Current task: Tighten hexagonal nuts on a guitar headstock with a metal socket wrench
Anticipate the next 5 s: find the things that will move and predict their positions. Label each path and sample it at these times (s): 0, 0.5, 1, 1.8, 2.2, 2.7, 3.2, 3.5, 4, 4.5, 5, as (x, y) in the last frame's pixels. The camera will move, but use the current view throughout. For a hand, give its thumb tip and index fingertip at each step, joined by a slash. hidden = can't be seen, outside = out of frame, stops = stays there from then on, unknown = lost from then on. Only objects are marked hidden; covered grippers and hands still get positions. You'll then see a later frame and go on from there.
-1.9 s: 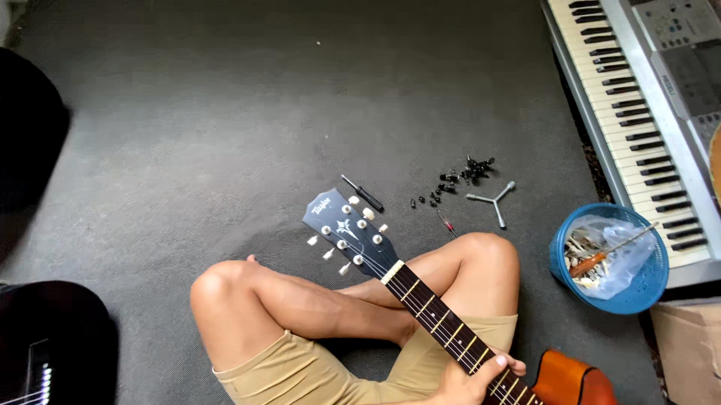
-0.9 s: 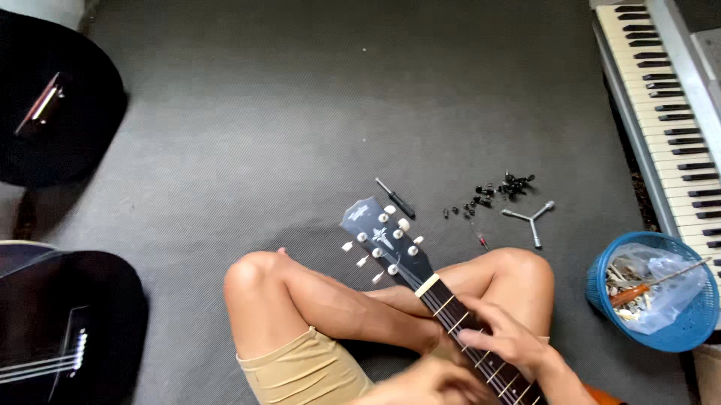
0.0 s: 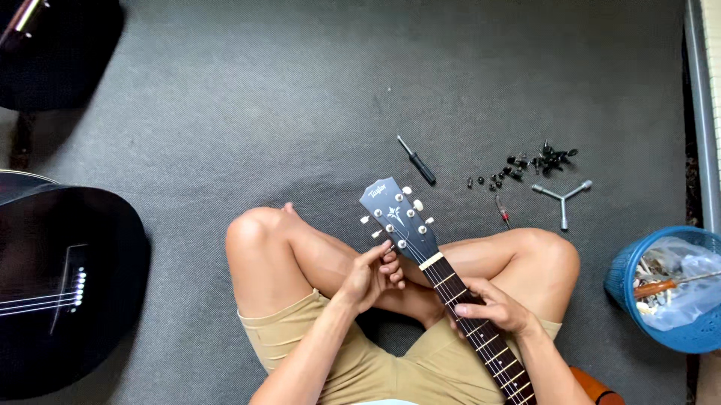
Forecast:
right hand: (456, 311)/(444, 304) (453, 305)/(442, 303) (459, 307)/(444, 301) (462, 305)/(444, 298) (463, 305)/(445, 299) (463, 305)/(443, 301) (463, 303)/(443, 300) (464, 304)/(444, 300) (462, 302)/(444, 298) (446, 274)/(454, 233) (416, 267)/(409, 251)

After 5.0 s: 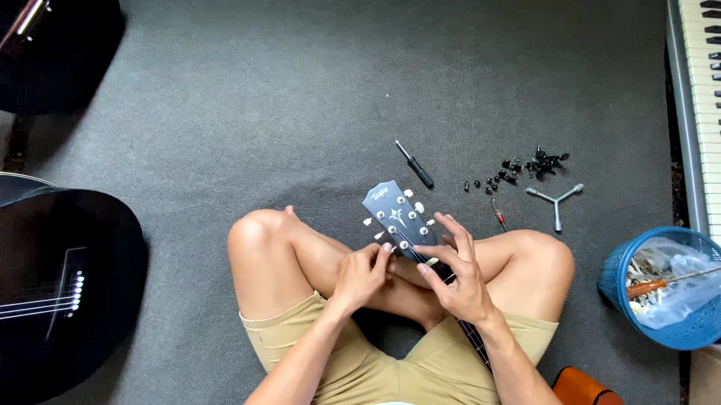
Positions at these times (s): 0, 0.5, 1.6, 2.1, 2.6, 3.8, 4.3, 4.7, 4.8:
left hand: (389, 244)/(388, 263) (390, 244)/(386, 267) (392, 257)/(389, 254) (392, 250)/(384, 268) (388, 249)/(383, 266) (394, 258)/(389, 255) (389, 250)/(382, 266) stops

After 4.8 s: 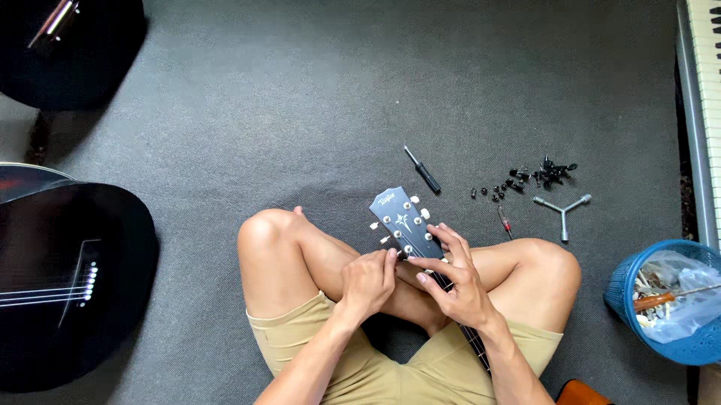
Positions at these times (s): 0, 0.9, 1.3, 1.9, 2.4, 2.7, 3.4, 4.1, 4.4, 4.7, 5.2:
left hand: (393, 251)/(388, 268) (397, 254)/(389, 266) (394, 254)/(391, 265) (397, 260)/(395, 258) (396, 258)/(391, 260) (395, 257)/(392, 260) (397, 260)/(391, 260) (399, 260)/(393, 258) (403, 259)/(394, 249) stops
right hand: (420, 275)/(409, 262) (419, 276)/(408, 263) (418, 276)/(409, 264) (419, 276)/(409, 262) (418, 276)/(408, 260) (417, 276)/(407, 262) (418, 276)/(408, 261) (424, 266)/(419, 255) (414, 261)/(420, 252) (411, 252)/(412, 243) (418, 248)/(415, 245)

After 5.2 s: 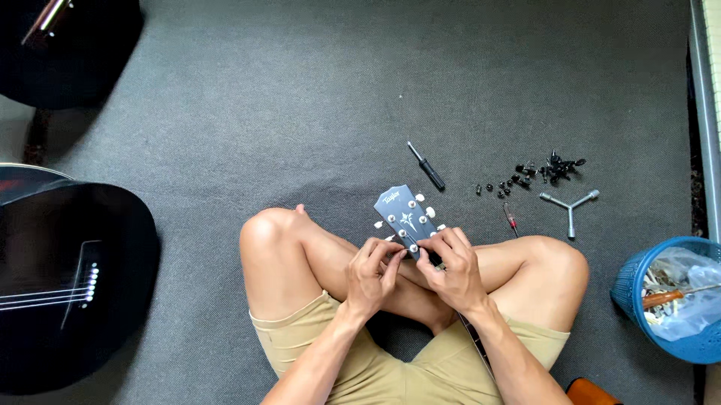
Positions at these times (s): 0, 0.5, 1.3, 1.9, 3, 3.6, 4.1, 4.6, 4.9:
acoustic guitar with black Taylor headstock: (421, 236) (421, 236) (422, 241) (427, 253) (429, 254) (436, 256) (431, 252) (418, 240) (417, 240)
left hand: (403, 252)/(402, 250) (409, 254)/(409, 250) (405, 255)/(408, 246) (399, 256)/(399, 255) (471, 334)/(469, 330) (415, 313)/(421, 303) (384, 234)/(393, 244) (386, 240)/(387, 240) (376, 229)/(396, 245)
right hand: (422, 248)/(418, 245) (422, 247)/(422, 243) (436, 246)/(432, 242) (440, 244)/(432, 238) (443, 223)/(436, 215) (482, 218)/(476, 211) (451, 229)/(447, 221) (428, 235)/(425, 230) (427, 237)/(423, 232)

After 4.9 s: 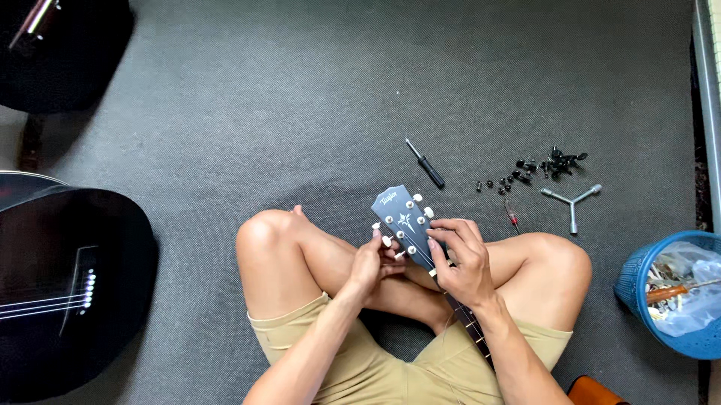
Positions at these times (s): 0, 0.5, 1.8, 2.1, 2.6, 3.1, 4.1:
acoustic guitar with black Taylor headstock: (420, 242) (435, 251) (449, 239) stops
left hand: (378, 230)/(399, 246) (393, 239)/(394, 240) (408, 223)/(404, 223) (399, 216)/(410, 233) (400, 219)/(404, 223) (397, 217)/(404, 225) (406, 224)/(400, 222)
right hand: (431, 239)/(426, 234) (425, 271)/(446, 220) (434, 254)/(457, 208) stops

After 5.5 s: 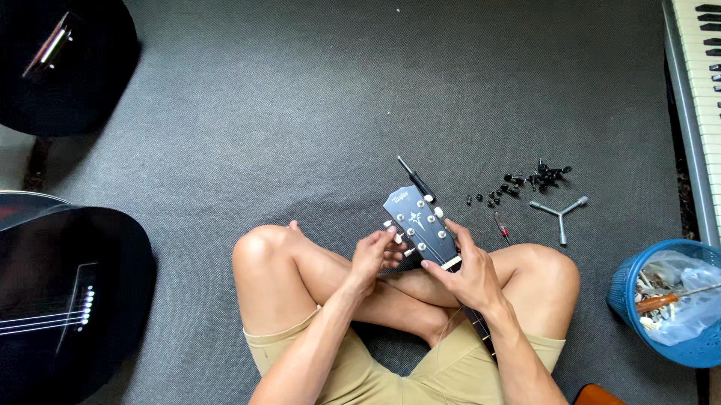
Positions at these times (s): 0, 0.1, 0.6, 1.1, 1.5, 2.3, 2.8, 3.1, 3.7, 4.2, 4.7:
left hand: (394, 227)/(400, 239) (404, 237)/(400, 240) (396, 238)/(394, 230) (395, 235)/(397, 238) (401, 242)/(395, 233) (401, 239)/(398, 237) (399, 231)/(404, 243) (402, 240)/(398, 237) (403, 239)/(400, 239) (395, 231)/(404, 243) (403, 240)/(397, 231)

